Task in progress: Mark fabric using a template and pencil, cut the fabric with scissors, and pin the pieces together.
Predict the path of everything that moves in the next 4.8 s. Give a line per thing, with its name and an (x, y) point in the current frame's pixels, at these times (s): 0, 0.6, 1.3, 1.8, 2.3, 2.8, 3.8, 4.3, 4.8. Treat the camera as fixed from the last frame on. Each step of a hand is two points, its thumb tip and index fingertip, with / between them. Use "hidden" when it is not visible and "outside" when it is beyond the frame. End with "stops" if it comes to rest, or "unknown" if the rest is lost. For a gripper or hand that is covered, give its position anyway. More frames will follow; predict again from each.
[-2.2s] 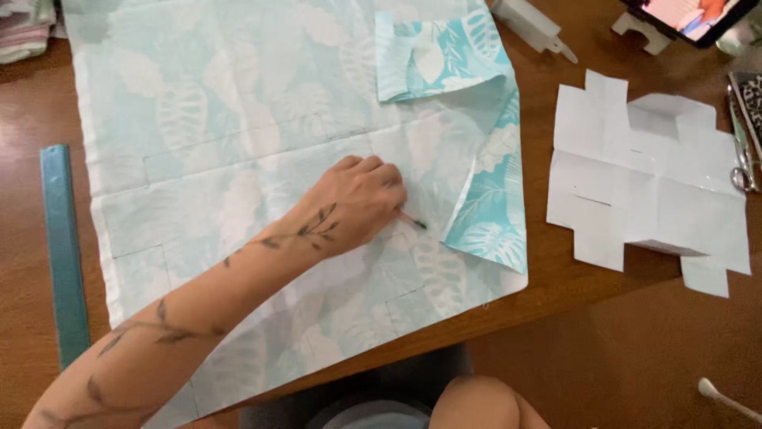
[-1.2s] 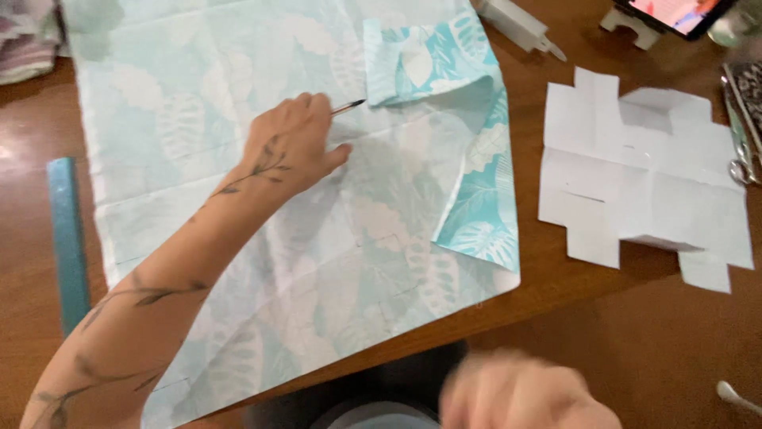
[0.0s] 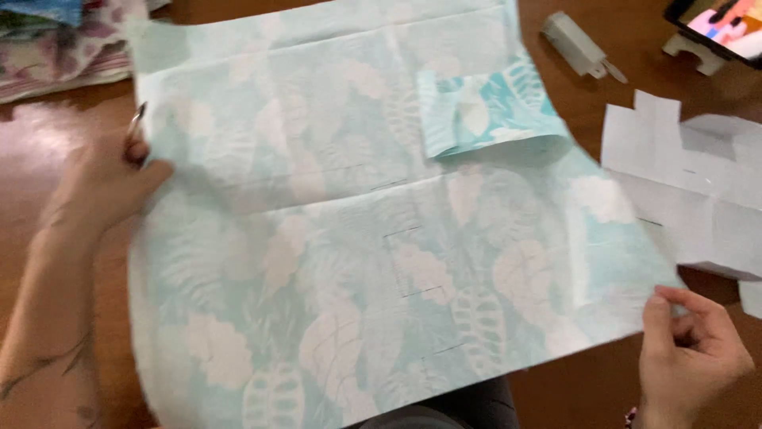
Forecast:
turquoise leaf-print fabric: (357, 203) (373, 190) (370, 201) (370, 201) (370, 201) (379, 205) (389, 170) stops
orange pen with black tip: (136, 124) (321, 238) (311, 210) (340, 206) (450, 185) (530, 73) (434, 290) (411, 302) (536, 304)
left hand: (160, 170)/(136, 169) (329, 272)/(303, 260) (316, 237)/(284, 237) (354, 246)/(323, 226) (439, 206)/(423, 193) (481, 98)/(497, 94) (443, 305)/(475, 292) (405, 324)/(423, 275) (380, 349)/(367, 315)
right hand: (660, 298)/(665, 290) (655, 267)/(666, 209) (653, 323)/(662, 256) (678, 291)/(681, 261) (693, 280)/(694, 263) (729, 387)/(686, 356) (438, 328)/(438, 299) (429, 338)/(429, 331) (526, 318)/(524, 307)

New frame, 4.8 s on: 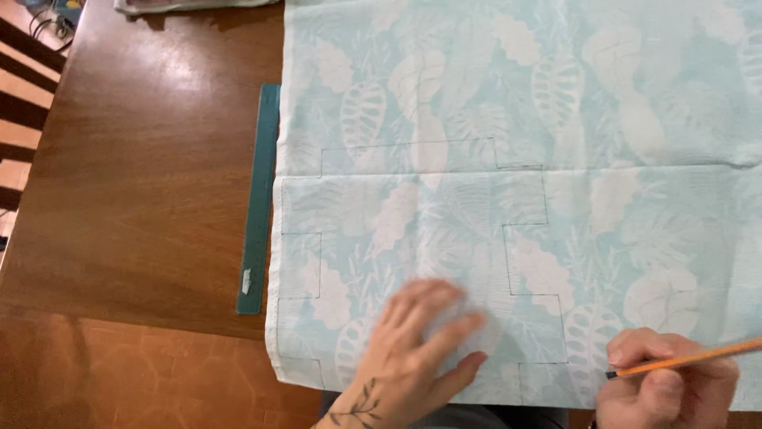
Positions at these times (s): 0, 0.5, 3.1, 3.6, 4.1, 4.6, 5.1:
printed paper template: hidden hidden outside (472, 61) (505, 64) (523, 50) (570, 48)
orange pen with black tip: (688, 357) (658, 340) (562, 203) (550, 16) outside (569, 50) (564, 60)
left hand: (486, 352)/(481, 314) (480, 335)/(458, 260) (474, 336)/(455, 268) (428, 300)/(430, 236) (441, 55)/(404, 1) (543, 7)/outside outside
right hand: (674, 372)/(664, 355) (650, 368)/(630, 341) (644, 112)/(654, 119) (543, 68)/(573, 59) (592, 70)/(654, 41) (573, 151)/(591, 90) (612, 113)/(606, 95)

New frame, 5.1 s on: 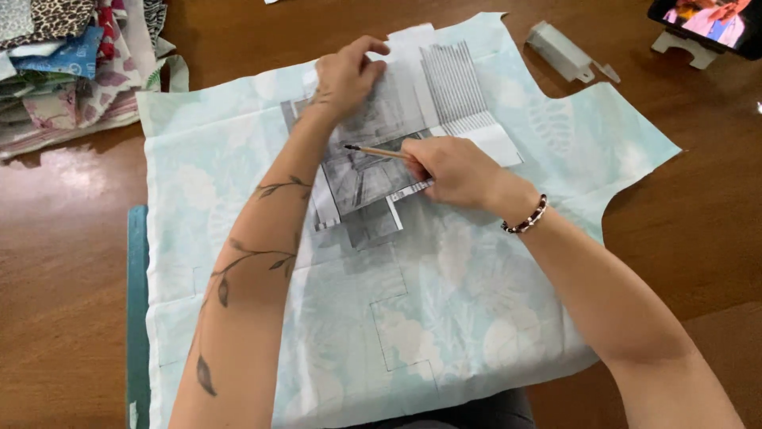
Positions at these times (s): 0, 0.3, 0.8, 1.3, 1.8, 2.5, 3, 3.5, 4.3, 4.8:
printed paper template: (399, 133) (412, 129) (419, 131) (416, 131) (412, 127) (362, 127) (364, 128) (378, 127) (422, 126) (431, 121)
orange pen with black tip: (383, 153) (411, 135) (450, 94) (458, 86) (455, 93) (433, 102) (433, 102) (447, 94) (506, 72) (511, 69)
left hand: (380, 65)/(385, 53) (399, 60)/(402, 58) (422, 95)/(407, 77) (392, 175)/(379, 101) (384, 178)/(371, 102) (330, 179)/(324, 101) (329, 183)/(324, 102) (354, 191)/(341, 99) (396, 183)/(383, 100) (399, 177)/(384, 101)
right hand: (436, 186)/(423, 176) (447, 188)/(441, 169) (447, 175)/(477, 128) (450, 171)/(474, 116) (447, 168)/(477, 125) (428, 155)/(462, 131) (428, 155)/(461, 131) (444, 153)/(476, 127) (494, 155)/(523, 107) (499, 154)/(524, 106)

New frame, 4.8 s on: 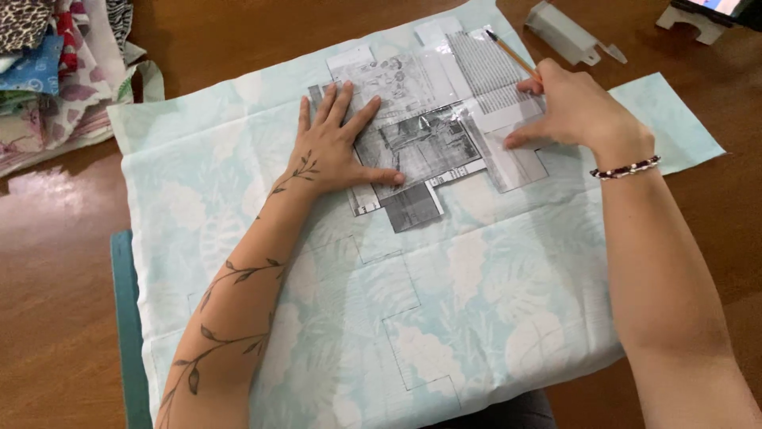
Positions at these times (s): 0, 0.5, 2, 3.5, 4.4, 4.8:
printed paper template: (431, 117) (432, 112) (431, 116) (435, 117) (432, 116) (443, 131)
orange pen with black tip: (514, 56) (520, 54) (520, 59) (542, 36) (526, 50) (534, 49)
left hand: (401, 180)/(379, 98) (400, 182)/(379, 97) (399, 181)/(379, 99) (401, 182)/(380, 99) (400, 181)/(379, 99) (415, 202)/(383, 133)
right hand: (506, 149)/(529, 95) (512, 145)/(535, 96) (510, 146)/(534, 98) (512, 105)/(557, 82) (503, 135)/(538, 90) (512, 123)/(548, 82)

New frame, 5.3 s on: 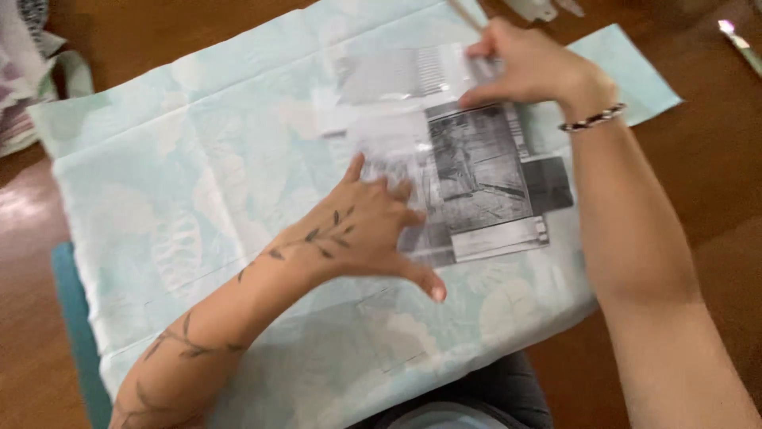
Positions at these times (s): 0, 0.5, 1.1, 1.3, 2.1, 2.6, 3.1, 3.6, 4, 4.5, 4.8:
printed paper template: (435, 149) (460, 194) (471, 207) (470, 208) (475, 204) (473, 208) (457, 218) (441, 227) (437, 222) (439, 218) (460, 212)
orange pen with black tip: (469, 19) (459, 42) (467, 60) (462, 65) (465, 66) (465, 69) (473, 67) (479, 153) (483, 221) (500, 208) (521, 198)
left hand: (444, 301)/(422, 226) (400, 170)/(402, 134) (415, 221)/(404, 156) (424, 290)/(391, 173) (417, 328)/(365, 188) (417, 331)/(360, 190) (400, 342)/(346, 197) (383, 344)/(333, 206) (378, 337)/(329, 200) (385, 330)/(337, 197) (396, 319)/(352, 191)
right hand: (469, 107)/(487, 54) (474, 142)/(485, 78) (493, 165)/(502, 95) (494, 167)/(494, 92) (503, 171)/(509, 94) (500, 174)/(508, 100) (495, 166)/(511, 104) (462, 204)/(473, 170) (471, 245)/(495, 222) (476, 242)/(516, 217) (493, 239)/(532, 175)

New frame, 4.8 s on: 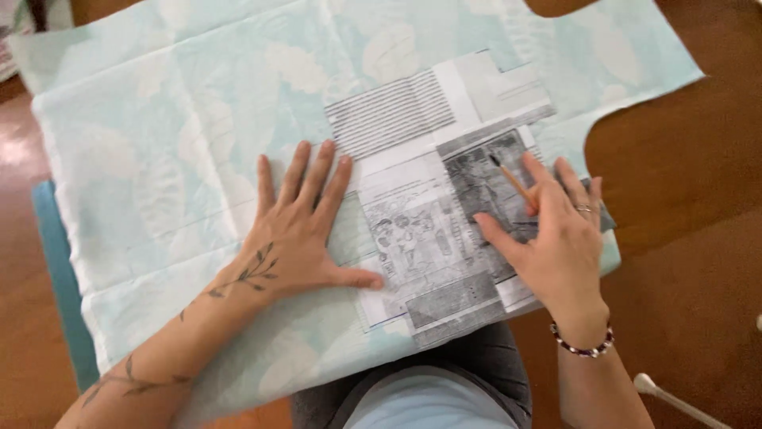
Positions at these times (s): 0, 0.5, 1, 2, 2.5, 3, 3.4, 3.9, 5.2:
printed paper template: (452, 191) (474, 178) (470, 185) (410, 88) (411, 72) (409, 60) (409, 59) (410, 59) (405, 70)
orange pen with black tip: (514, 182) (549, 169) (541, 176) (429, 73) (438, 54) (440, 48) (437, 48) (439, 47) (463, 27)
left hand: (377, 288)/(346, 157) (343, 187)/(337, 113) (348, 197)/(346, 131) (358, 216)/(345, 141) (358, 230)/(348, 160) (359, 228)/(346, 147) (357, 222)/(337, 139) (351, 208)/(307, 125) (348, 209)/(314, 133)
right hand: (481, 220)/(529, 160) (509, 212)/(552, 157) (502, 214)/(545, 158) (431, 113)/(474, 69) (429, 97)/(473, 69) (426, 96)/(474, 32) (420, 96)/(473, 28) (422, 93)/(472, 26) (432, 107)/(492, 68)

